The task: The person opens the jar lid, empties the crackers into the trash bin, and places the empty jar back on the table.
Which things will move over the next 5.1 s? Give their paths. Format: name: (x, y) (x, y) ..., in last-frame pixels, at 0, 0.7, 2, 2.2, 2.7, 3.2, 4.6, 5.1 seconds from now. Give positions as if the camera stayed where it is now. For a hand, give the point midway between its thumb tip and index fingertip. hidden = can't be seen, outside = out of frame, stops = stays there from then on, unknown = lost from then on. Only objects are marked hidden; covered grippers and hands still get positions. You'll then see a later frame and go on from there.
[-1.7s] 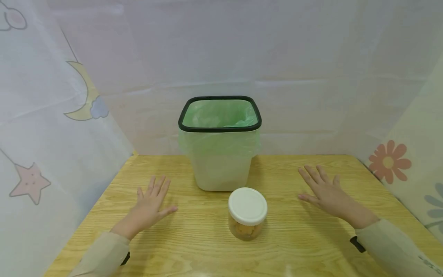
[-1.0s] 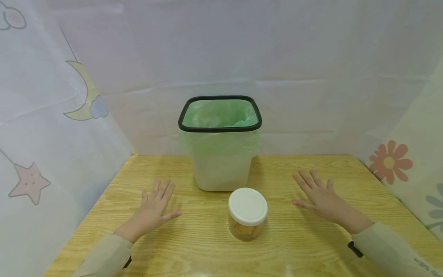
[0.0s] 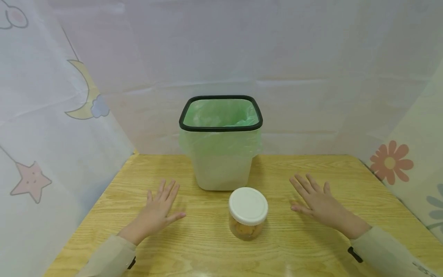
left hand: (185, 199) (188, 201) (196, 204) (196, 203) (199, 205) unknown
right hand: (295, 192) (291, 196) (283, 201) (282, 202) (279, 205) (276, 208) (268, 214) (263, 214)

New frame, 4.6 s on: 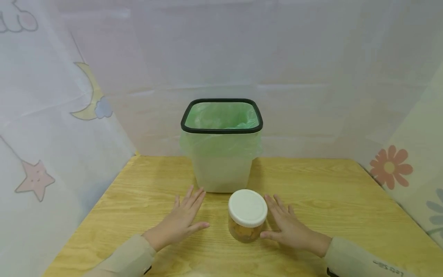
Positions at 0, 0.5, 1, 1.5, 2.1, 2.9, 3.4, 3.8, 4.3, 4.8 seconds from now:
right hand: (267, 216) (262, 216) (261, 217) stops

